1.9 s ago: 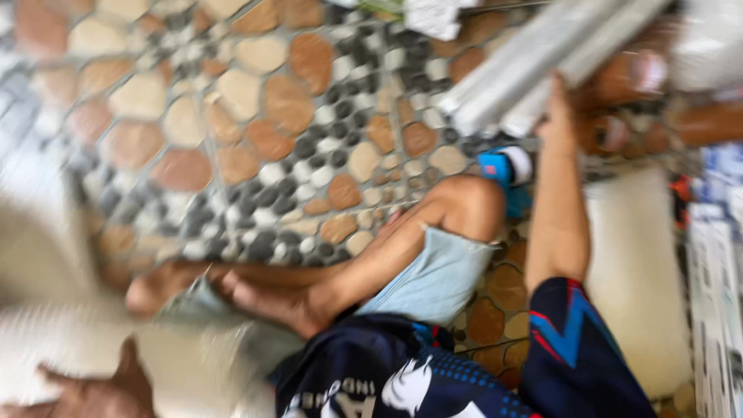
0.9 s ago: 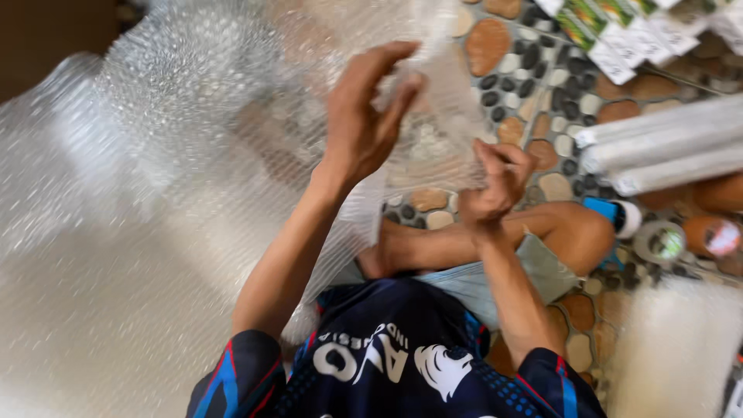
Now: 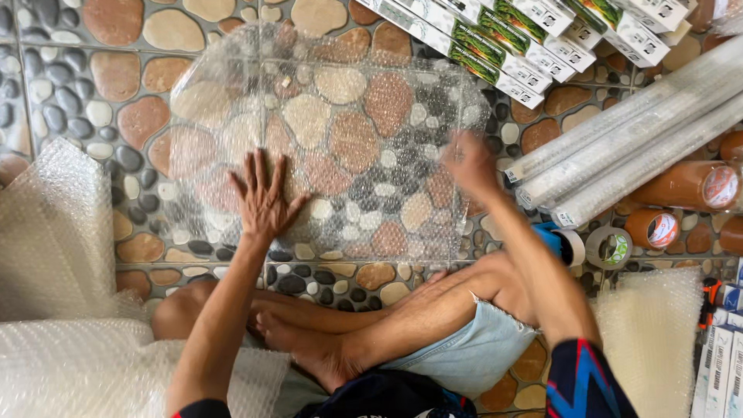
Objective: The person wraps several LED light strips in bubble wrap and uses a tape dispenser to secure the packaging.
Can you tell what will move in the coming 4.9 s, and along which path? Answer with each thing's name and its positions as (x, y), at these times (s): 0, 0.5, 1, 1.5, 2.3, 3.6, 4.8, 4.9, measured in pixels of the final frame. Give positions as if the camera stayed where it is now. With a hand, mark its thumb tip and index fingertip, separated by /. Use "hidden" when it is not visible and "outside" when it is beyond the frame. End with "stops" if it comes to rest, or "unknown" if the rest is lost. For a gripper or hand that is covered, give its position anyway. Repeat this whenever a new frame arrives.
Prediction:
clear bubble wrap sheet: (325, 145) (324, 177) (324, 177) (324, 177) (323, 173) (328, 178) (328, 158) (325, 165)
long white and green LED light box: (447, 44) (439, 69) (326, 224) (315, 225) (319, 228) (326, 242) (322, 217) (321, 217)
left hand: (315, 199)/(288, 157) (315, 219)/(282, 181) (329, 242)/(322, 214) (315, 240)/(317, 223) (353, 267)/(331, 223) (360, 249)/(328, 236) (281, 157)/(234, 131) (340, 225)/(330, 183)
right hand: (437, 162)/(449, 149) (453, 112)/(479, 98) (417, 242)/(419, 218) (389, 271)/(380, 250) (392, 252)/(392, 246) (389, 252)/(394, 227) (349, 246)/(375, 199) (354, 238)/(374, 188)

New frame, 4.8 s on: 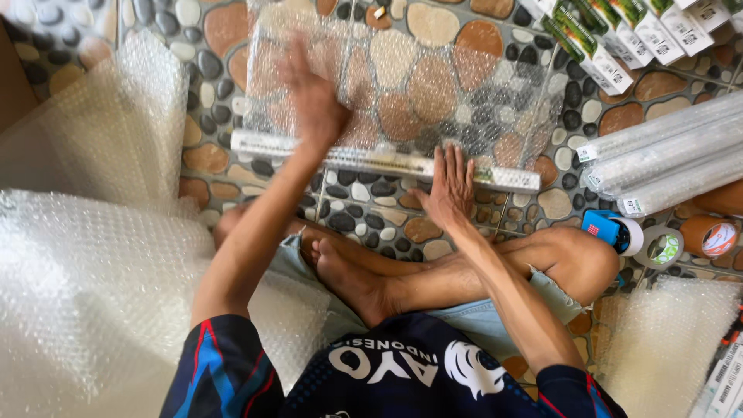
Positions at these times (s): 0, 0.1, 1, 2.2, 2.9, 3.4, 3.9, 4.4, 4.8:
clear bubble wrap sheet: (401, 104) (397, 112) (413, 45) (475, 308) (510, 343) (504, 321) (500, 298) (507, 305) (531, 315)
long white and green LED light box: (385, 161) (387, 161) (396, 61) (436, 264) (459, 280) (454, 258) (453, 241) (458, 243) (476, 248)
left hand: (362, 91)/(330, 51) (405, 172)/(405, 127) (408, 94)/(421, 48) (450, 291)/(442, 274) (464, 318)/(458, 282) (458, 303)/(455, 266) (468, 273)/(462, 240) (469, 275)/(464, 252) (494, 291)/(481, 241)
right hand: (406, 196)/(440, 154) (413, 188)/(441, 143) (425, 96)/(439, 57) (605, 277)/(607, 277) (528, 248)/(533, 251) (649, 288)/(668, 287) (602, 280)/(607, 276) (611, 301)/(621, 309) (492, 256)/(505, 252)

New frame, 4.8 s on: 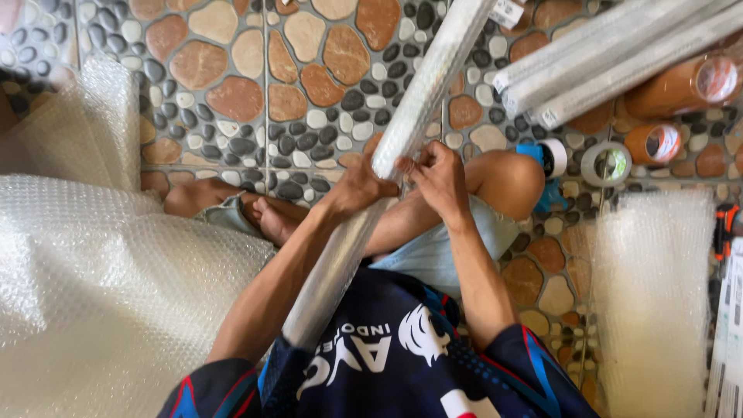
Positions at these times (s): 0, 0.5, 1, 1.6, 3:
clear bubble wrap sheet: (389, 163) (358, 145) (342, 125) (360, 116) hidden
long white and green LED light box: (389, 163) (358, 145) (342, 125) (360, 116) hidden
left hand: (410, 196)/(398, 160) (382, 137)/(376, 133) (354, 107)/(353, 105) (374, 107)/(361, 92) (183, 244)/(99, 238)
right hand: (399, 162)/(420, 164) (542, 194)/(573, 184) (544, 208)/(545, 205) (458, 222)/(464, 219) unknown

